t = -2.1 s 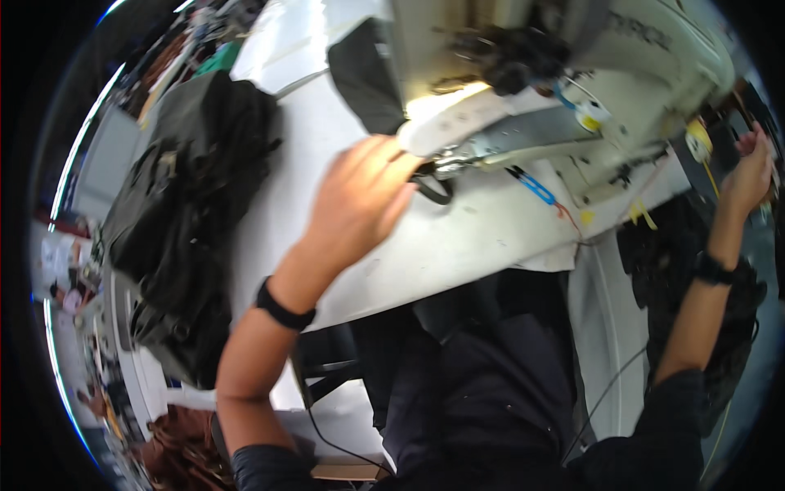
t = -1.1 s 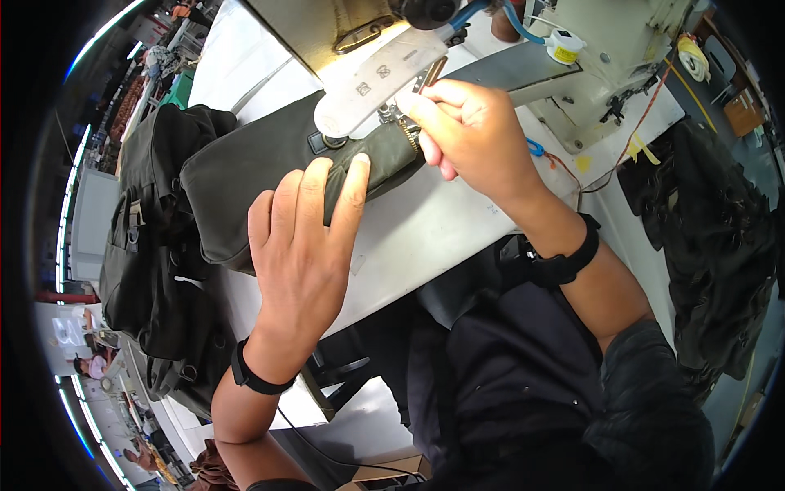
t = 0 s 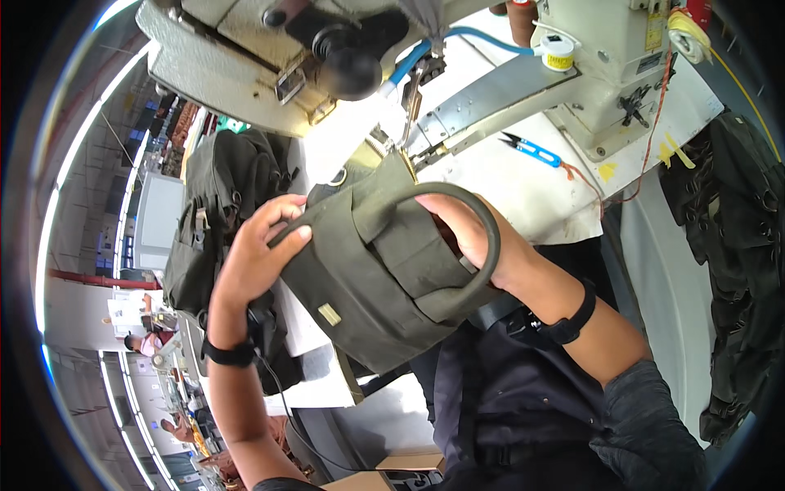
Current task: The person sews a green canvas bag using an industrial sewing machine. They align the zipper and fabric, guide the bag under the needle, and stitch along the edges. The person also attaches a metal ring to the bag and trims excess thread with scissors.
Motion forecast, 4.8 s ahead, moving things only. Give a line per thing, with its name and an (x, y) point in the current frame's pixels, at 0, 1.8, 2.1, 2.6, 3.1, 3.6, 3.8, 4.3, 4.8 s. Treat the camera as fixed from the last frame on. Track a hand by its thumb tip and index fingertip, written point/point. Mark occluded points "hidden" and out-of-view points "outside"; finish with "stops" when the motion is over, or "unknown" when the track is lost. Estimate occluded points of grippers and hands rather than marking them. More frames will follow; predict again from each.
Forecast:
green canvas bag with handles and zipper: (380, 270) (400, 276) (405, 277) (393, 281) (392, 277) (393, 263) (405, 258) (374, 235) (384, 260)
left hand: (300, 233)/(295, 230) (386, 167)/(393, 167) (392, 171)/(400, 173) (397, 168)/(407, 157) (385, 153)/(396, 149) (388, 128)/(400, 124) (407, 117)/(410, 121) (451, 324)/(427, 250) (466, 324)/(455, 292)
right hand: (418, 196)/(394, 206) (417, 165)/(417, 192) (426, 210)/(431, 217) (422, 205)/(420, 209) (440, 202)/(452, 226) (428, 180)/(424, 180) (441, 179)/(446, 198) (450, 232)/(455, 245) (481, 275)/(485, 295)

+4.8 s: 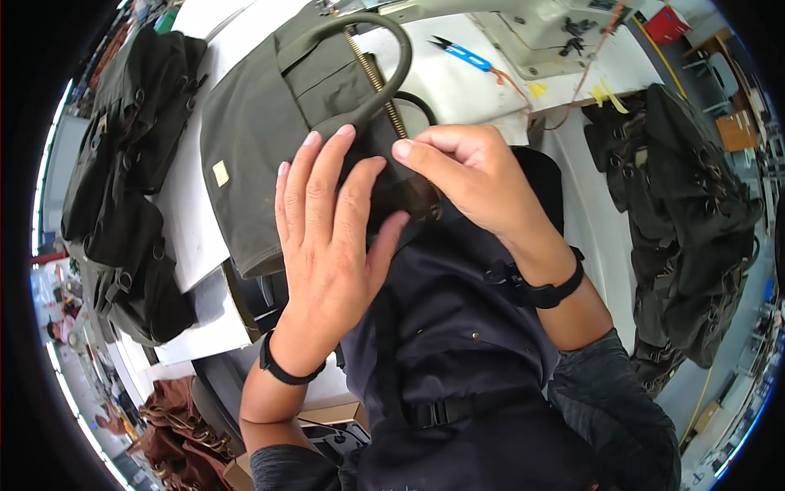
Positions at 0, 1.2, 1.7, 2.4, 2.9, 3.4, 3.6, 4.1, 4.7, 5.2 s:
green canvas bag with handles and zipper: (288, 123) (307, 121) (284, 126) (303, 133) (296, 95) (285, 101) (283, 102) (285, 115) (279, 81) (268, 72)
left hand: (378, 217)/(372, 160) (371, 187)/(379, 176) (373, 193)/(379, 180) (215, 162)/(195, 143) (414, 213)/(346, 117) (425, 204)/(355, 105) (423, 206)/(344, 108) (427, 194)/(363, 108) (411, 143)/(351, 72) (377, 106)/(346, 66)
right hand: (403, 144)/(405, 176) (374, 153)/(379, 186) (378, 155)/(380, 191) (389, 155)/(393, 204) (383, 160)/(395, 215) (383, 172)/(387, 209) (381, 173)/(367, 190) (393, 177)/(392, 213) (379, 120)/(386, 173) (367, 100)/(367, 146)

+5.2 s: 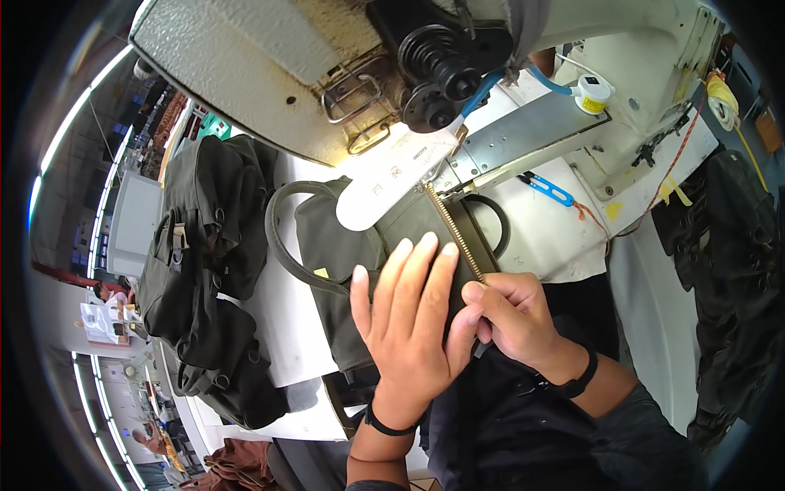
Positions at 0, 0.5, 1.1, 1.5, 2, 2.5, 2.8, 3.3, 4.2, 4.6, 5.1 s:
green canvas bag with handles and zipper: (368, 255) (371, 255) (353, 250) (336, 226) (340, 205) (332, 215) (327, 205) (325, 200) (333, 204) (368, 273) (406, 307)
left hand: (479, 300)/(444, 249) (461, 302)/(451, 256) (452, 272)/(440, 228) (430, 236)/(425, 207) (443, 247)/(423, 217) (414, 230)/(414, 217) (411, 221)/(412, 206) (401, 210)/(404, 196) (385, 241)/(371, 212) (408, 348)/(406, 301) (422, 215)/(416, 199)
right hand: (468, 288)/(469, 324) (465, 287)/(481, 320) (451, 252)/(468, 292) (436, 212)/(443, 250) (443, 195)/(441, 225) (439, 216)/(429, 225) (436, 205)/(427, 217) (443, 204)/(434, 211) (445, 236)/(441, 207) (468, 192)/(448, 186) (468, 163)/(451, 158)

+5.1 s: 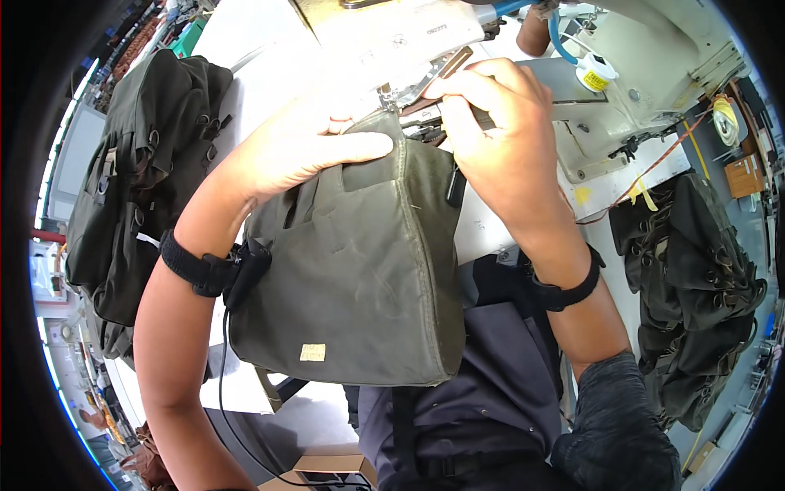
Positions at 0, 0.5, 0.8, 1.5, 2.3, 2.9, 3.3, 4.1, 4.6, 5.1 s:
green canvas bag with handles and zipper: (350, 258) (355, 265) (351, 262) (355, 257) (356, 261) (344, 267) (340, 266) (369, 263) (359, 265) (380, 255)
left hand: (386, 150)/(379, 135) (382, 122)/(398, 116) (379, 131)/(398, 119) (367, 116)/(390, 101) (374, 115)/(380, 113) (364, 133)/(388, 103) (375, 128)/(389, 108) (362, 165)/(344, 161) (370, 172)/(369, 150) (359, 142)/(351, 126)

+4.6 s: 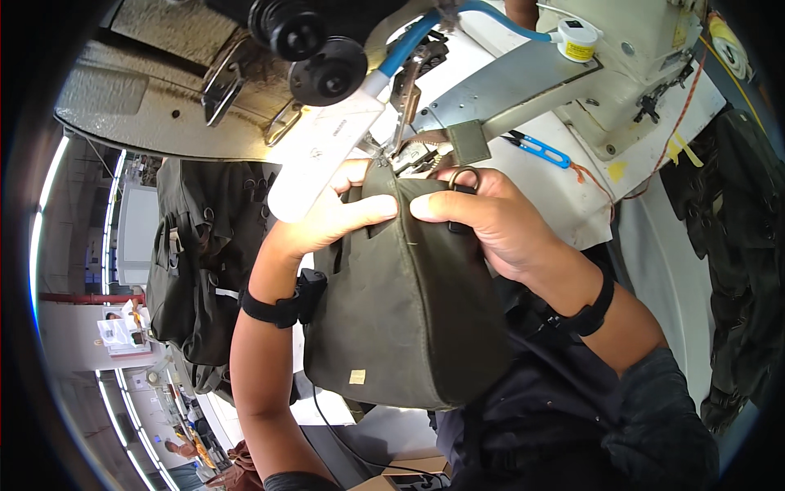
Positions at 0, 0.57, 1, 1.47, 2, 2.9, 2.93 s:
green canvas bag with handles and zipper: (399, 295) (417, 281) (415, 273) (420, 271) (428, 269) (419, 271) (405, 275)
left hand: (394, 210)/(393, 186) (381, 183)/(371, 168) (410, 179)/(407, 101) (402, 172)/(401, 92) (408, 182)/(413, 99) (339, 166)/(344, 130) (333, 165)/(338, 134)
right hand: (421, 204)/(414, 196) (429, 170)/(450, 154) (446, 142)/(456, 118) (411, 147)/(403, 129) (428, 140)/(439, 136) (424, 151)/(441, 147) (426, 158)/(446, 153)

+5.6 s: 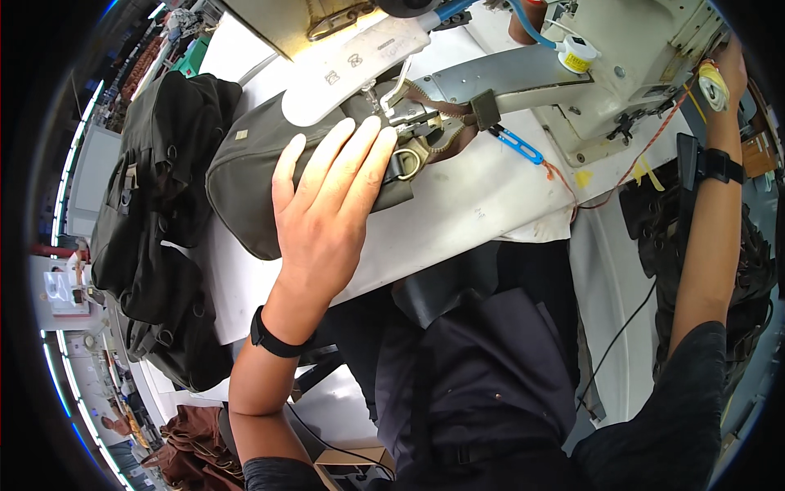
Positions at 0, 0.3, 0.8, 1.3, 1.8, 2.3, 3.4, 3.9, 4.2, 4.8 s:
green canvas bag with handles and zipper: (276, 172) (274, 170) (279, 164) (274, 163) (268, 148) (276, 139) (303, 154) (286, 167) (296, 179) (290, 184)
left hand: (353, 177)/(387, 136) (367, 180)/(387, 136) (368, 178)/(389, 136) (364, 194)/(385, 136) (341, 198)/(379, 137) (358, 188)/(370, 132) (376, 192)/(369, 175) (377, 188)/(365, 178) (382, 193)/(367, 181) (391, 178)/(375, 168)

